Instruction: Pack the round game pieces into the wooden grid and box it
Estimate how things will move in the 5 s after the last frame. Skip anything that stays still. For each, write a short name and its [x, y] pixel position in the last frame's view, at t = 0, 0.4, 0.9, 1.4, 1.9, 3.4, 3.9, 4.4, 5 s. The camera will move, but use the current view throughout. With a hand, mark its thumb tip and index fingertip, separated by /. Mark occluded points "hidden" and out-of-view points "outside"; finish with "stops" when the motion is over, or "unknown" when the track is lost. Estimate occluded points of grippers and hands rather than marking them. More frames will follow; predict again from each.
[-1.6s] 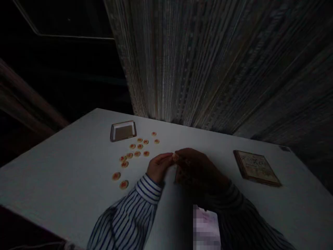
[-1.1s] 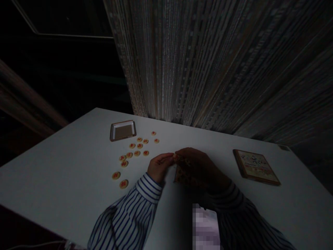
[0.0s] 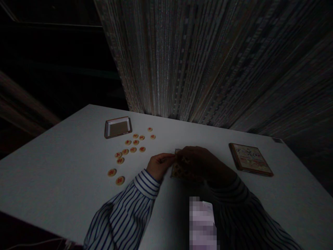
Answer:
left hand: [177, 160]/[175, 157] [178, 161]/[178, 159] [176, 159]/[175, 158] [175, 159]/[175, 158] [173, 158]/[172, 156] [173, 158]/[173, 157] [173, 158]/[172, 157] [172, 158]/[172, 156] [169, 155]/[169, 154]
right hand: [181, 162]/[178, 159] [183, 164]/[181, 162] [185, 168]/[183, 168] [182, 172]/[182, 172] [180, 172]/[179, 172] unknown

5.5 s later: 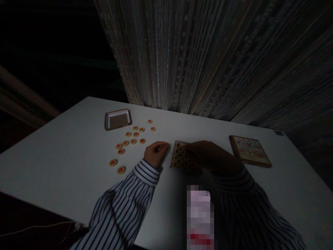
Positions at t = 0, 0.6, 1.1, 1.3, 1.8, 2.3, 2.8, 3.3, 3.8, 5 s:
left hand: [169, 147]/[168, 146] [169, 147]/[168, 146] [168, 146]/[168, 145] [166, 146]/[166, 144] [146, 144]/[147, 141] [127, 139]/[127, 135] [134, 136]/[134, 133] [136, 135]/[135, 136] [137, 135]/[137, 134] [138, 131]/[140, 124]
right hand: [190, 154]/[188, 154] [188, 149]/[189, 152] [185, 146]/[187, 150] [184, 143]/[185, 148] [175, 145]/[173, 145] [160, 140]/[158, 137] [148, 136]/[145, 136] [150, 135]/[147, 136] [151, 135]/[147, 137] [157, 137]/[153, 135]

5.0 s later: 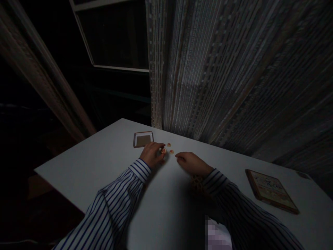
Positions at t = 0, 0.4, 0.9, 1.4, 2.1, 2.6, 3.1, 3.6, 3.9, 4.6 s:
round wooden game piece with red character: [163, 151] [169, 153] [176, 157] [182, 160] [187, 165] [188, 166] [186, 170] [187, 171] [189, 171] [191, 172]
left hand: [164, 152]/[165, 146] [169, 155]/[170, 147] [176, 159]/[176, 150] [183, 163]/[182, 154] [188, 166]/[188, 158] [188, 168]/[188, 160] [187, 173]/[188, 165] [188, 173]/[187, 166] [189, 174]/[189, 167] [190, 176]/[190, 170]
right hand: [179, 160]/[174, 157] [184, 161]/[179, 157] [192, 163]/[186, 159] [199, 166]/[193, 162] [204, 167]/[198, 162] [205, 168]/[199, 163] [203, 166]/[197, 161] [200, 169]/[195, 167] [198, 170]/[194, 171] [194, 172]/[190, 173]

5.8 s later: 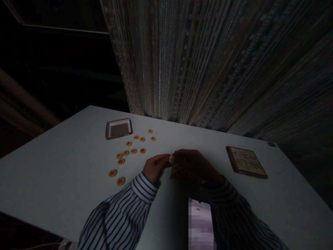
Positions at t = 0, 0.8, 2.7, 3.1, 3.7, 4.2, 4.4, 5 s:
right hand: [174, 159]/[171, 160] [173, 160]/[174, 164] [175, 173]/[176, 173] unknown

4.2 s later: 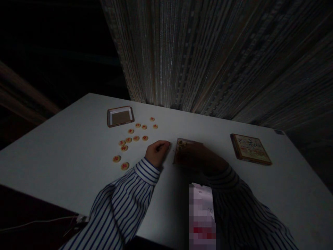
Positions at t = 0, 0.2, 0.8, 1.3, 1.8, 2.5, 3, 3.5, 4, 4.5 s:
left hand: [169, 144]/[170, 144] [169, 144]/[170, 144] [169, 144]/[169, 144] [170, 146]/[168, 144] [168, 146]/[168, 145] [158, 152]/[159, 151] [130, 147]/[131, 146] [104, 145]/[108, 141] [115, 148]/[120, 140] [118, 147]/[123, 139]
right hand: [179, 160]/[180, 162] [181, 158]/[181, 159] [187, 151]/[186, 152] [187, 136]/[184, 135] [189, 135]/[185, 134] [186, 137]/[182, 134] [177, 139]/[173, 136] [165, 140]/[162, 138] [150, 142]/[149, 140] [147, 143]/[146, 142]

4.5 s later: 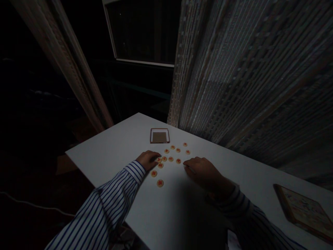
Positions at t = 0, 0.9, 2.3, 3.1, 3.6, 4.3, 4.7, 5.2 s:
round wooden game piece with red character: [159, 160] [158, 156] [183, 165] [197, 171] [202, 172] [207, 168] [204, 173] [207, 176]
left hand: [156, 163]/[161, 156] [158, 158]/[160, 153] [182, 169]/[186, 161] [199, 176]/[200, 166] [202, 177]/[205, 167] [208, 172]/[208, 163] [205, 176]/[205, 167] [208, 180]/[206, 170]
right hand: [186, 168]/[183, 166] [188, 169]/[184, 166] [206, 181]/[199, 174] [215, 183]/[208, 176] [219, 182]/[212, 176] [222, 180]/[215, 174] [221, 177]/[214, 172] [216, 181]/[209, 176]

